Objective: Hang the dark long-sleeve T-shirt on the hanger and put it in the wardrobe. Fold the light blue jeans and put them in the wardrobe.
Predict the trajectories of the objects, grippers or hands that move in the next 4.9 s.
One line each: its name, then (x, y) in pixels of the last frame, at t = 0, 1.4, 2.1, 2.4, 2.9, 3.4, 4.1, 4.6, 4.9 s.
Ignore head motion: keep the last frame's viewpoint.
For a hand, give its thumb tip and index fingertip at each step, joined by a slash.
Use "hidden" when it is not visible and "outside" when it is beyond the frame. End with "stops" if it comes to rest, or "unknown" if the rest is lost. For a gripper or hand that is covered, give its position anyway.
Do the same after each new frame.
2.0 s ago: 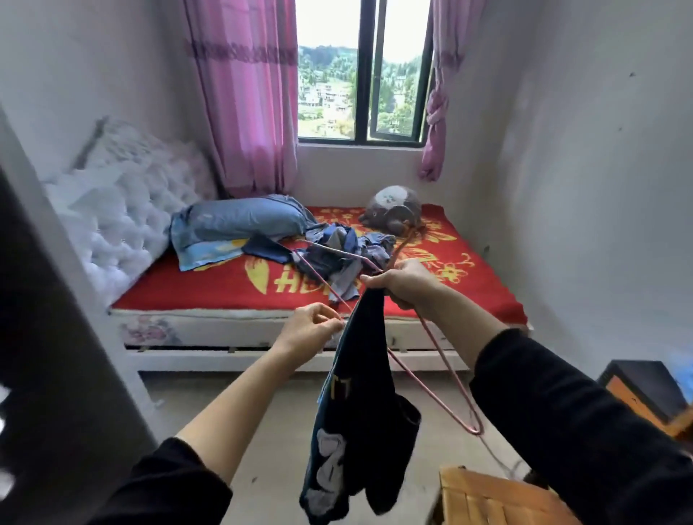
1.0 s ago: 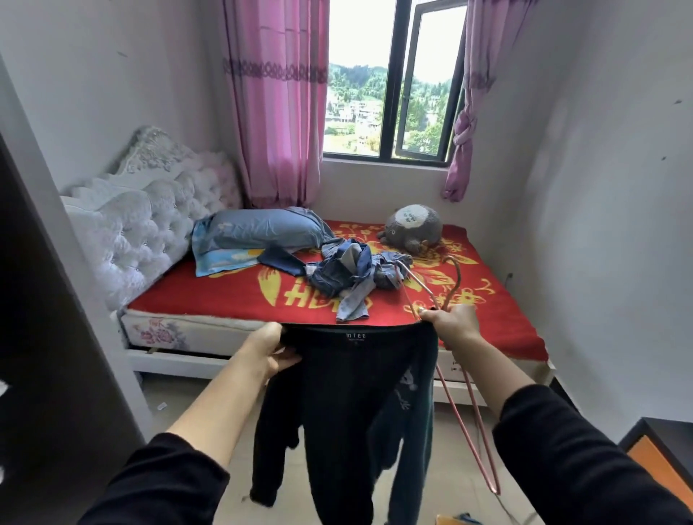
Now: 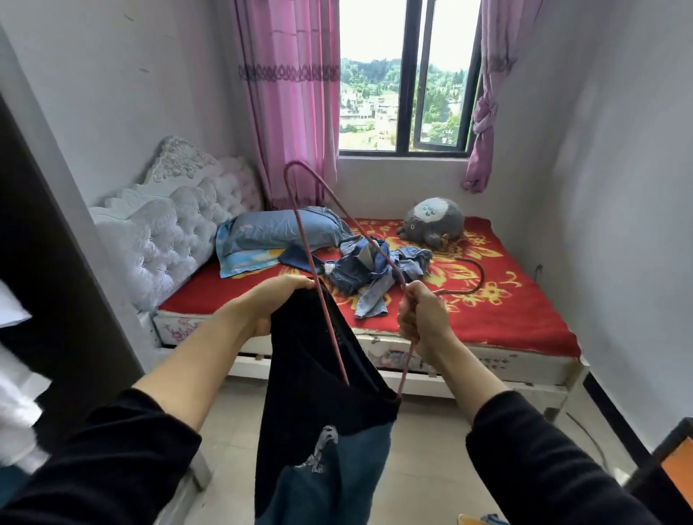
dark black and teal long-sleeve T-shirt: (323, 433) (332, 417) (217, 348) (174, 320) (85, 275) outside outside outside (5, 263)
pink clothes hanger: (368, 298) (324, 279) (110, 237) (58, 208) outside outside outside outside outside
black and white shirt with red stripes: (9, 305) (9, 305) (9, 305) (9, 305) outside outside outside outside outside
left hand: (318, 286)/(324, 300) (258, 303)/(251, 316) (25, 282)/(44, 266) outside outside outside outside outside outside
right hand: (407, 289)/(410, 309) (316, 268)/(327, 288) (125, 230)/(137, 240) (70, 206)/(74, 213) outside outside outside outside outside

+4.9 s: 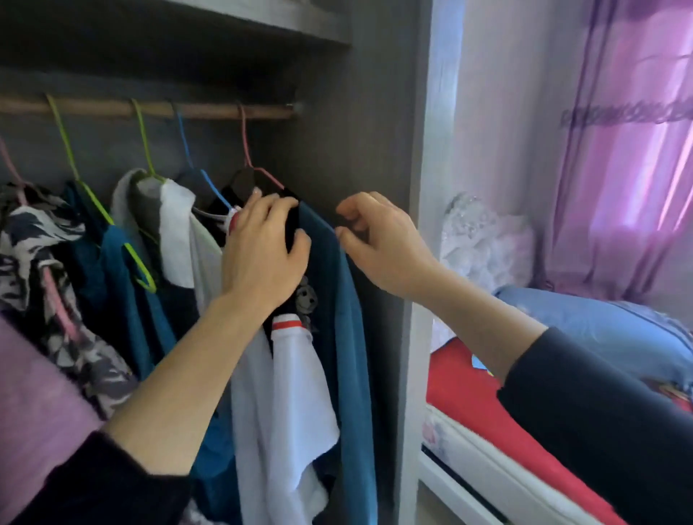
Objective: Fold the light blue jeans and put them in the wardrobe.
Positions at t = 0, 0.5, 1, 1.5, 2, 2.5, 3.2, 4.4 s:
black and white shirt with red stripes: (295, 373) (379, 448) hidden hidden hidden hidden hidden hidden
left hand: (297, 227)/(292, 200) (667, 429)/(641, 390) outside outside outside outside outside outside
right hand: (341, 225)/(339, 207) outside outside outside outside outside outside unknown

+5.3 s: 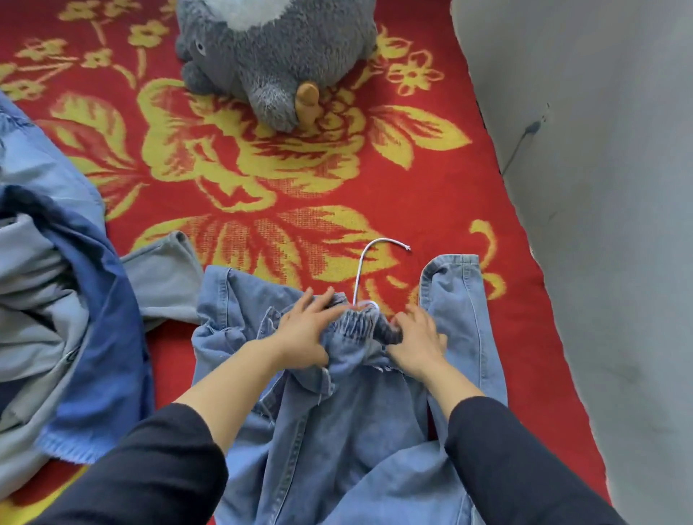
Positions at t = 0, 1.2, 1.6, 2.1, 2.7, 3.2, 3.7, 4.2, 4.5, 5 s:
light blue cargo jeans with drawstring: (352, 422) outside (375, 176) (371, 315) (366, 312) (376, 398) (371, 383) (350, 323) (357, 314) (343, 277)

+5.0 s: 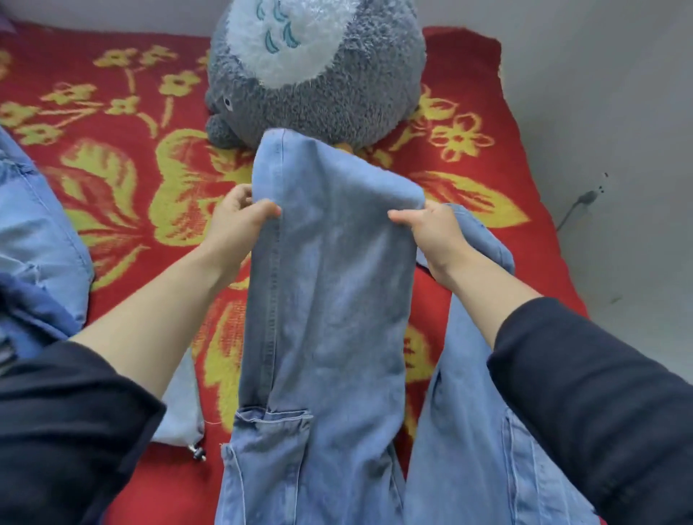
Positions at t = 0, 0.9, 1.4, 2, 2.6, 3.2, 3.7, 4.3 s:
light blue cargo jeans with drawstring: (374, 411) (435, 450) (446, 421) (419, 496) outside outside outside outside
left hand: (277, 204)/(279, 193) (460, 271)/(459, 289) (504, 231)/(474, 203) (460, 451)/(456, 408) outside outside outside outside
right hand: (385, 215)/(382, 205) (536, 382)/(535, 369) (549, 292)/(556, 285) (566, 430)/(568, 423) outside outside outside (266, 453)/(280, 479)

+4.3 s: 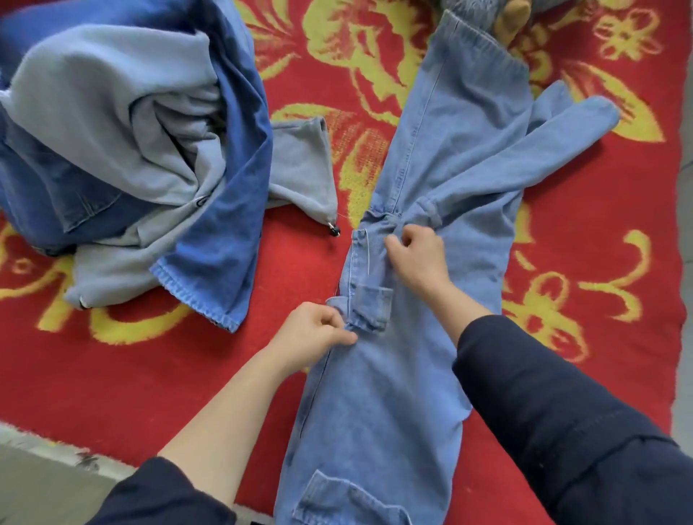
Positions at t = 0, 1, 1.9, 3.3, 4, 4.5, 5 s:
light blue cargo jeans with drawstring: (417, 303) (451, 216) (428, 261) outside (464, 300) (436, 260) (435, 267)
left hand: (353, 339)/(339, 342) (425, 204)/(412, 204) (389, 275)/(354, 240) outside (415, 137)/(426, 157) (392, 352)/(393, 303) (370, 358)/(388, 316)
right hand: (394, 239)/(409, 254) (552, 92)/(544, 113) (446, 276)/(471, 243) outside (588, 189)/(564, 204) (455, 357)/(471, 322) (446, 443)/(455, 360)

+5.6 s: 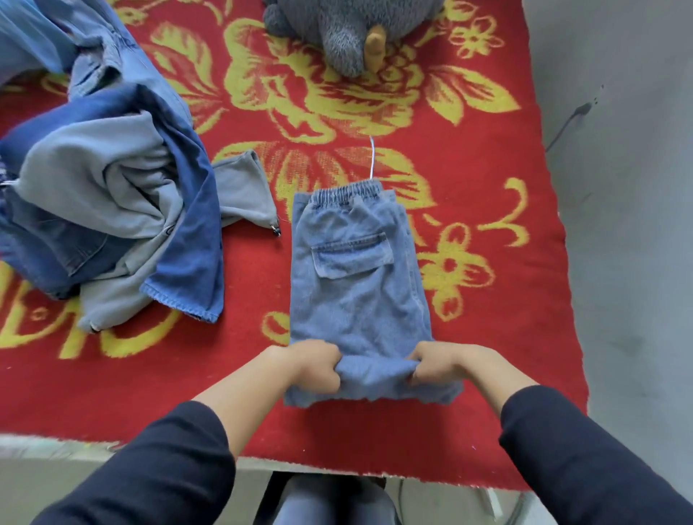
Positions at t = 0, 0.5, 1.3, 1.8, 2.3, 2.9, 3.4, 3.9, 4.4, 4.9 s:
light blue cargo jeans with drawstring: (360, 298) (360, 336) (359, 324) (354, 363) (315, 514) outside hidden hidden outside outside
left hand: (325, 385)/(322, 383) (315, 341)/(306, 331) (347, 274)/(334, 250) (338, 349)/(326, 315) (259, 515)/(258, 482) outside unknown
right hand: (411, 384)/(419, 387) (399, 334)/(414, 329) (369, 282)/(379, 242) (371, 340)/(376, 324) (347, 500)/(304, 451) outside unknown

